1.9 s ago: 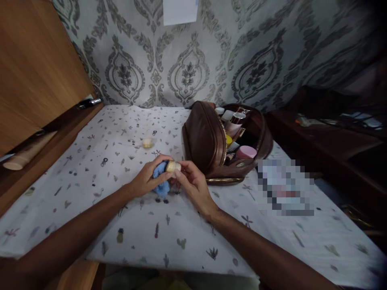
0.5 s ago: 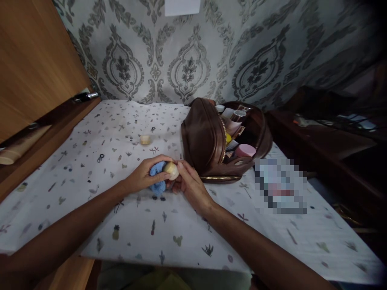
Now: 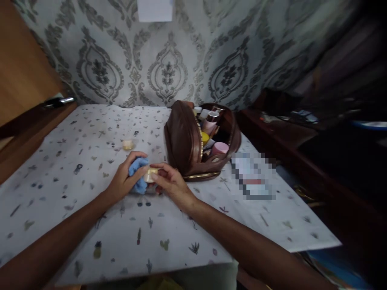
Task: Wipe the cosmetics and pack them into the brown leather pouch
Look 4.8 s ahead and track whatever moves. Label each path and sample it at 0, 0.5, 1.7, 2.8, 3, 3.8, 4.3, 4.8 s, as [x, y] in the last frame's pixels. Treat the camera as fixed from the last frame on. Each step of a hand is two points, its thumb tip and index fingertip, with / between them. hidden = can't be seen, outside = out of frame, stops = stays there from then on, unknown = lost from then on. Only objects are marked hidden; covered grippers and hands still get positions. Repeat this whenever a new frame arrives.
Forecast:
blue cloth: [138, 176] [142, 180] [144, 184] [143, 193] [143, 194] [137, 197] [159, 186] [159, 190]
small cream jar with gold lid: [151, 175] [153, 172] [152, 175] [150, 176] [150, 176] [151, 185] [221, 131] [206, 140]
left hand: [146, 165]/[146, 158] [154, 174]/[151, 165] [150, 167]/[152, 170] [150, 163]/[150, 177] [150, 165]/[150, 178] [149, 152]/[149, 171] [168, 164]/[161, 176] [170, 169]/[162, 180]
right hand: [150, 174]/[150, 168] [156, 176]/[156, 168] [145, 181]/[152, 172] [146, 184]/[152, 178] [144, 186]/[153, 179] [151, 203]/[149, 176] [220, 135]/[222, 121] [205, 145]/[203, 142]

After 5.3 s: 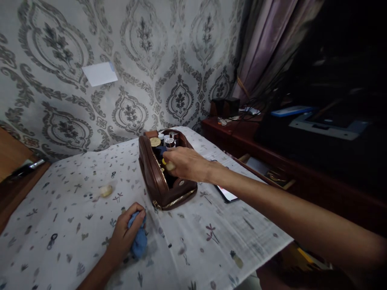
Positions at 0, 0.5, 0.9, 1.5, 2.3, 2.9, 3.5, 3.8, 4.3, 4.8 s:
blue cloth: [138, 238] [138, 239] [139, 239] [101, 201] [115, 208] [116, 218] [120, 221] [126, 220] [121, 235] [115, 243]
small cream jar with gold lid: [171, 166] [167, 170] stops
small cream jar with gold lid: [106, 191] [106, 191] [106, 191] [106, 191] [123, 192] [127, 206] [128, 216] [132, 209] [128, 218] [122, 219]
left hand: [146, 209]/[142, 222] [146, 210]/[143, 222] [146, 210]/[143, 222] [103, 188]/[105, 185] [120, 194]/[121, 187] [123, 201]/[123, 207] [124, 207]/[130, 200] [131, 211]/[131, 205] [129, 204]/[126, 214] [120, 205]/[120, 215]
right hand: [171, 169]/[167, 165] [168, 175]/[164, 169] [167, 179]/[162, 170] [137, 218]/[135, 212] [126, 210]/[126, 202] [124, 211]/[134, 214] [127, 212]/[129, 208] [125, 220]/[130, 208] [118, 230]/[127, 214] [114, 240]/[120, 209]

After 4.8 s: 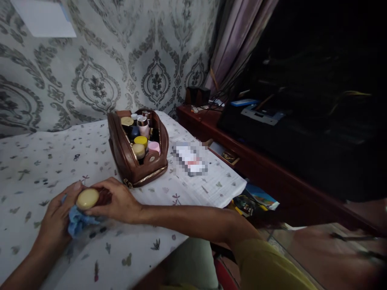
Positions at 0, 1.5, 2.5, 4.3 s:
blue cloth: [78, 220] [81, 213] [79, 207] [77, 236]
small cream jar with gold lid: [88, 199] [89, 198] [84, 192] [83, 215]
left hand: [83, 182]/[84, 194] [84, 188]/[85, 199] [69, 188]/[87, 181] [90, 187]/[95, 199]
right hand: [78, 218]/[85, 189] [90, 208]/[93, 190] [87, 187]/[97, 192] [79, 236]/[73, 211]

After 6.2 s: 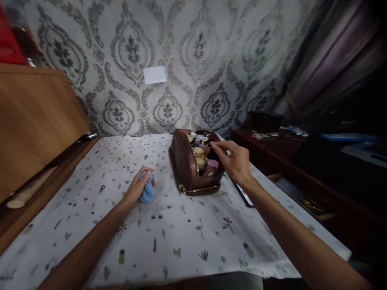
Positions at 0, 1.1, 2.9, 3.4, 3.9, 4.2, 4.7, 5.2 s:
blue cloth: [147, 187] [131, 171] stops
left hand: [151, 170]/[153, 173] [154, 159]/[146, 147] [182, 127]/[183, 132] [184, 123]/[181, 120] [187, 120]/[184, 117] [188, 125]/[187, 116] [197, 123]/[196, 123] [193, 133]/[198, 131]
right hand: [211, 144]/[209, 146] [225, 129]/[202, 133] [195, 134]/[197, 128] [196, 134]/[198, 127] [198, 132]/[197, 127] [199, 133]/[196, 125] [199, 133]/[198, 121] [201, 138]/[198, 129]

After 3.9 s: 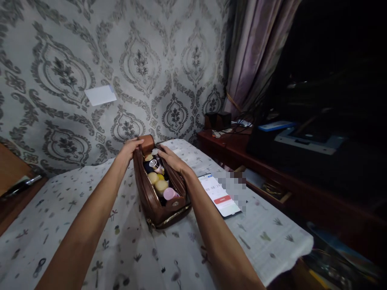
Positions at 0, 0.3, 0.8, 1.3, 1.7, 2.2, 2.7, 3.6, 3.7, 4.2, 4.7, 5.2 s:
left hand: [145, 138]/[142, 135] [145, 144]/[144, 134] [151, 141]/[153, 141] [149, 153]/[155, 149] [149, 164]/[155, 152] [173, 199]/[172, 180] [167, 201]/[170, 186] [166, 196]/[173, 185] [167, 196]/[173, 185] [166, 194]/[172, 185] [171, 204]/[172, 190] [167, 198]/[170, 192]
right hand: [155, 150]/[156, 144] [156, 152]/[153, 142] [156, 151]/[154, 138] [158, 157]/[155, 147] [167, 160]/[161, 155] [172, 163]/[164, 157] [173, 163]/[167, 156] [167, 170]/[167, 156] [167, 170]/[167, 155] [170, 166]/[167, 155] [167, 169]/[168, 156] [167, 169]/[167, 157]

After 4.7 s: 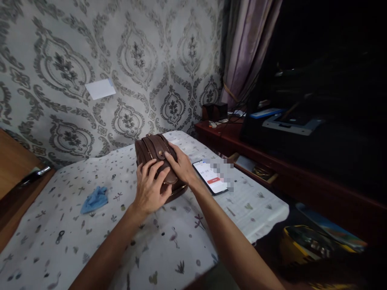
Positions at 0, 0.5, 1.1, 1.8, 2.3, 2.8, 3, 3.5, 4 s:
left hand: [169, 181]/[170, 170] [166, 177]/[168, 172] [158, 155]/[162, 147] [156, 137]/[161, 138] [163, 133]/[162, 141] [159, 136]/[163, 137] [161, 137]/[163, 141] unknown
right hand: [165, 152]/[166, 143] [165, 153]/[166, 144] [164, 155]/[161, 148] [165, 156]/[161, 149] [164, 157]/[160, 148] [165, 157]/[160, 149] [164, 157]/[160, 148] [156, 160]/[158, 149] [151, 163]/[158, 150]

